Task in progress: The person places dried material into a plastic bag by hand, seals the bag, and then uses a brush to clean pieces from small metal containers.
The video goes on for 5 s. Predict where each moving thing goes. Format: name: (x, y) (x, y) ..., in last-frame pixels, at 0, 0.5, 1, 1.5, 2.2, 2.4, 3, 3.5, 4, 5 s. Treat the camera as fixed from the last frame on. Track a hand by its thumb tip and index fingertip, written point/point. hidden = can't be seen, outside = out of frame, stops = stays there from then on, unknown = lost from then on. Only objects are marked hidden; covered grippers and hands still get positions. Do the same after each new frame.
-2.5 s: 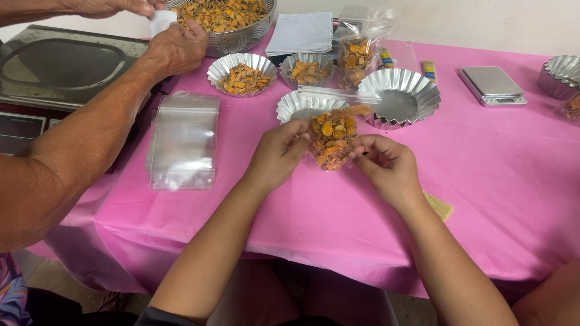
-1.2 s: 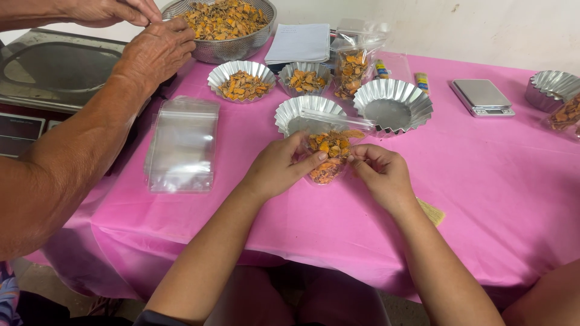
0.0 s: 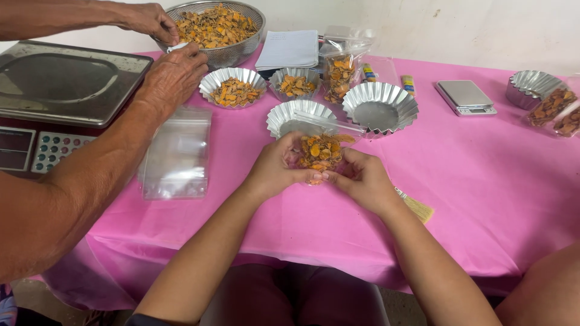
clear zip bag of dried orange slices: (321, 149) (293, 120) (297, 125) (300, 128) (308, 120) (351, 62) (346, 82) (347, 85) (348, 84) (342, 77)
stack of fluted metal tins: (379, 110) (379, 110) (376, 108) (389, 130) (393, 139) stops
left hand: (323, 179)/(312, 138) (307, 144)/(281, 112) (313, 150)/(287, 117) (316, 156)/(292, 121) (311, 152)/(284, 113) (301, 145)/(278, 118) (287, 157)/(292, 152) (292, 164)/(292, 161) stops
right hand: (321, 176)/(332, 171) (360, 139)/(381, 119) (381, 111)/(417, 102) (410, 140)/(413, 130) (322, 111)/(318, 98) (374, 56)/(374, 43) (360, 80)/(362, 65) (389, 47)/(428, 20) (353, 100)/(368, 80) (343, 89)/(354, 79)

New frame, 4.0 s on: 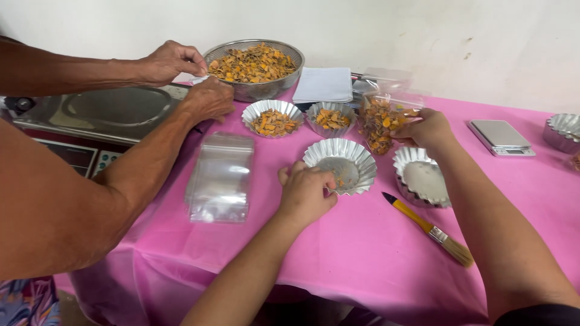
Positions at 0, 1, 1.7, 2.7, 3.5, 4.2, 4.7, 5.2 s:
fluted metal tin: (272, 119) (272, 119) (272, 119) (272, 119) (272, 119) (278, 116) (320, 138) (365, 240)
left hand: (334, 195)/(332, 190) (333, 196)/(332, 191) (332, 197)/(330, 193) (342, 202)/(333, 182) (308, 142)/(308, 125) (277, 130)/(281, 134) (317, 169)/(316, 177) (346, 271)/(352, 280)
right hand: (390, 136)/(404, 118) (379, 125)/(390, 116) (437, 217)/(446, 218) (428, 243)/(426, 230) (462, 229)/(470, 223) (457, 228)/(463, 223) (455, 228)/(460, 223) (482, 227)/(509, 222)

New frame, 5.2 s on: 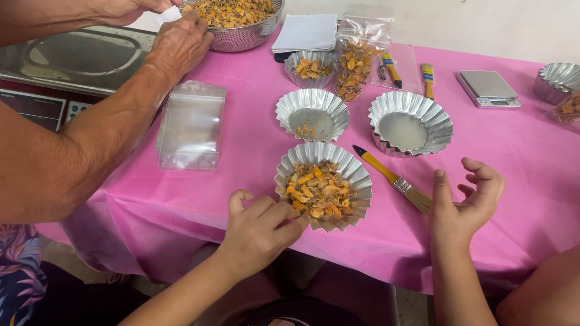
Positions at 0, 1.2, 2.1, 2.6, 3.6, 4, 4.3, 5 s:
fluted metal tin: (312, 116) (312, 116) (308, 111) (305, 114) (309, 136) (324, 182) stops
fluted metal tin: (324, 186) (327, 192) (327, 192) (327, 192) (355, 177) (340, 105) (330, 103) (327, 119)
left hand: (299, 213)/(304, 221) (283, 108)/(274, 109) (274, 118)/(271, 108) (277, 120)/(269, 110) (282, 129)/(286, 126) (294, 153)/(306, 151) (298, 137)/(302, 135) (292, 101)/(286, 118)
right hand: (441, 173)/(467, 167) (448, 177)/(469, 170) (446, 176)/(467, 173) (376, 195)/(384, 187) (402, 189)/(397, 154) (383, 118)/(391, 94) (369, 115)/(378, 90) (367, 131)/(372, 109)

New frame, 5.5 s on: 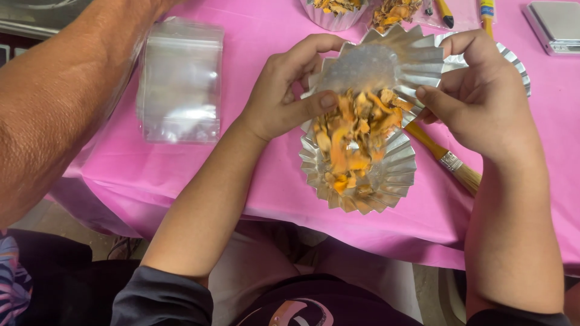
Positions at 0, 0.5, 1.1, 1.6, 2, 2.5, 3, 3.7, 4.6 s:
fluted metal tin: (373, 86) (386, 93) (418, 79) (456, 84) (406, 43) (320, 28) (304, 61) stops
yellow-handled brush: (442, 156) (442, 156) (442, 156) (442, 156) (442, 156) (442, 156) (442, 156) (453, 178) (502, 203)
dried orange slice: hidden (283, 189) (283, 189) (288, 196) (339, 188) hidden hidden hidden hidden
left hand: (339, 97)/(344, 53) (330, 141)/(352, 65) (281, 92)/(267, 60) (281, 214)/(291, 206) (347, 198)/(331, 162) (273, 34)/(269, 35) (282, 53)/(248, 58) (342, 113)/(341, 94) (306, 168)/(307, 180)
right hand: (423, 94)/(441, 62) (434, 89)/(467, 76) (472, 71)/(519, 67) (511, 76)/(566, 56) (461, 57)/(509, 45) (481, 34)/(507, 10) outside (457, 192)/(458, 152) (500, 218)/(489, 187)

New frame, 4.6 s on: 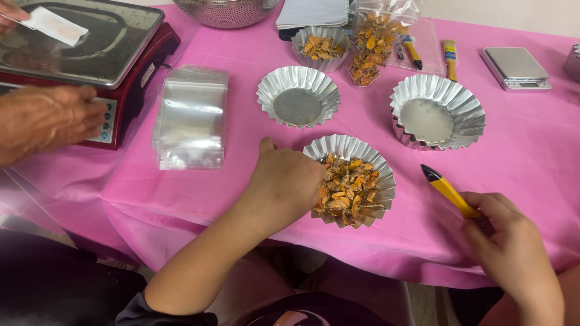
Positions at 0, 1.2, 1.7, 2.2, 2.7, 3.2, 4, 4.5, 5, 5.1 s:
yellow-handled brush: (471, 213) (459, 204) (415, 205) (449, 199) (413, 220) (442, 196) (453, 201) (445, 203) (487, 168) (488, 168)
round dried orange slice: hidden (370, 166) (361, 166) (352, 181) (357, 178) (353, 185) (356, 172) (357, 161) (363, 167) (366, 167)
left hand: (301, 186)/(302, 195) (360, 164)/(359, 163) (351, 165)/(350, 164) (343, 175)/(343, 178) (351, 181)/(352, 182) (346, 180)/(347, 181) (348, 165)/(348, 170) (347, 156)/(348, 157) (362, 151)/(367, 156) (362, 150)/(368, 156)
right hand: (471, 227)/(460, 200) (451, 203)/(475, 204) (376, 200)/(406, 193) (414, 184)/(448, 187) (368, 204)/(405, 202) (399, 184)/(436, 177) (401, 178)/(443, 182) (386, 191)/(398, 178) (430, 173)/(445, 159) (428, 173)/(442, 162)

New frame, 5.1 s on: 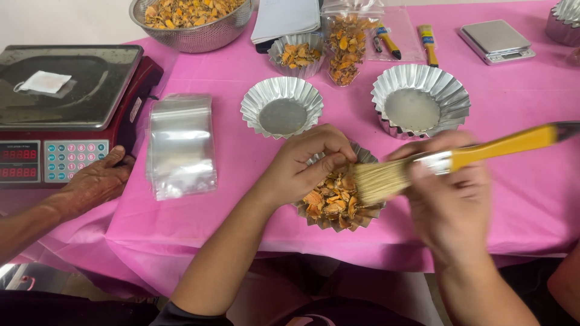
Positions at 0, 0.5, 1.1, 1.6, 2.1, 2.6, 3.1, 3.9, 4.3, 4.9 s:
yellow-handled brush: (469, 156) (434, 142) (434, 137) (439, 123) (442, 74) (420, 89) (407, 101) (417, 92) (422, 95) (406, 102)
round dried orange slice: (351, 171) (343, 176) (336, 172) (332, 153) (333, 138) (311, 121) (294, 108) stops
dried orange slice: hidden hidden hidden hidden hidden hidden (318, 195) (351, 166) (344, 154) (333, 144)
left hand: (344, 154)/(352, 159) (342, 153)/(351, 160) (340, 152)/(348, 157) (330, 135)/(338, 139) (323, 123)/(330, 124) (302, 99)/(291, 85) (317, 199)/(322, 188) (344, 169)/(341, 166) (343, 156)/(342, 143) (333, 145)/(337, 120)
right hand: (413, 169)/(425, 156) (384, 162)/(388, 145) (367, 158)/(384, 138) (385, 142)/(404, 121) (393, 110)/(404, 81) (373, 115)/(386, 89) (370, 126)/(376, 105) (391, 108)/(401, 84) (375, 121)/(392, 94) (360, 127)/(373, 104)

